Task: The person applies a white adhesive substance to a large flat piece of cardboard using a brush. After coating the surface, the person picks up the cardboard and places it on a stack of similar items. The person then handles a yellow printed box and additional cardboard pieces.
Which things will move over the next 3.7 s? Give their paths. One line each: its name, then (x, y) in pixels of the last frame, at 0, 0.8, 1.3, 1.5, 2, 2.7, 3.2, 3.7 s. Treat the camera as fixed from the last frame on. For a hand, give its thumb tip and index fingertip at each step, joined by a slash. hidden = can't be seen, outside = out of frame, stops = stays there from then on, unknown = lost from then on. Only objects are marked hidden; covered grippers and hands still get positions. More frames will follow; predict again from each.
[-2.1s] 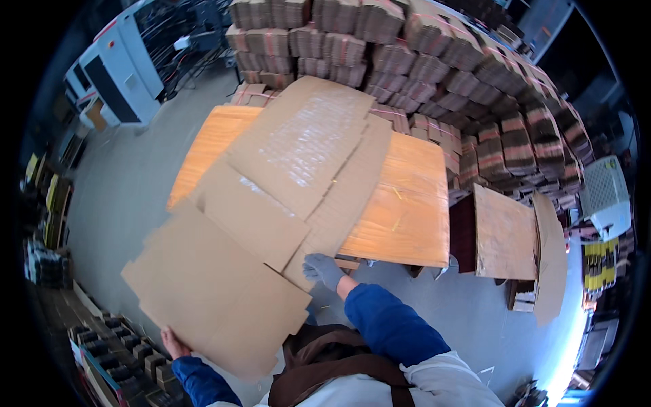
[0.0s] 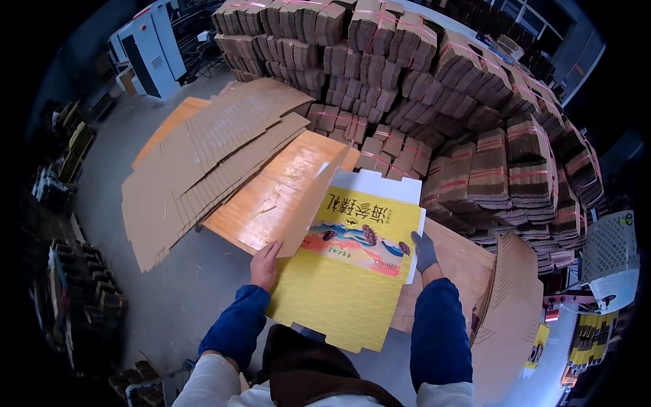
yellow printed box: (346, 259) (325, 248) (325, 243) (327, 239) (342, 245) (355, 241) (352, 252) (352, 252)
large brown cardboard sheet: (511, 310) (511, 310) (511, 310) (511, 310) (511, 310) (492, 330) (508, 340) (519, 346)
left hand: (275, 256)/(281, 243) (270, 258)/(273, 237) (266, 244)/(264, 237) (268, 245)/(267, 234) (277, 251)/(286, 237) (352, 275)/(349, 273) (469, 377)/(470, 371) outside/(494, 406)
right hand: (414, 234)/(411, 230) (386, 258)/(391, 254) (416, 309)/(415, 305) (409, 308)/(410, 302) (373, 288)/(378, 275) (470, 398)/(470, 406) outside outside

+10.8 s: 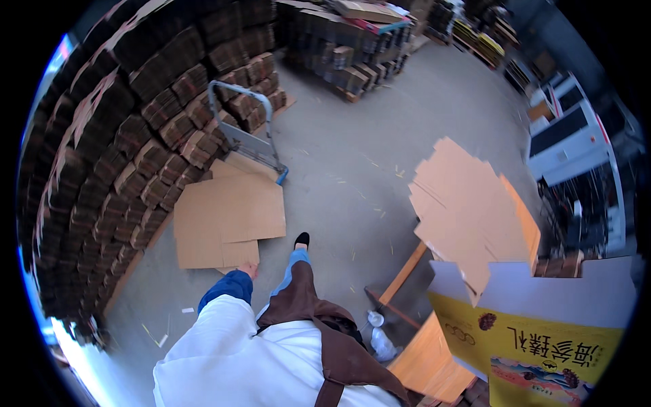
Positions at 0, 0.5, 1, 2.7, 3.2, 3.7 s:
bunch of flat cardboard pieces: hidden outside outside (301, 316) (466, 387) (458, 393)
left hand: (260, 263)/(261, 273) (239, 183)/(241, 186) (206, 27)/(205, 32) (340, 283)/(312, 299) (455, 369)/(445, 378) (467, 353)/(462, 359)

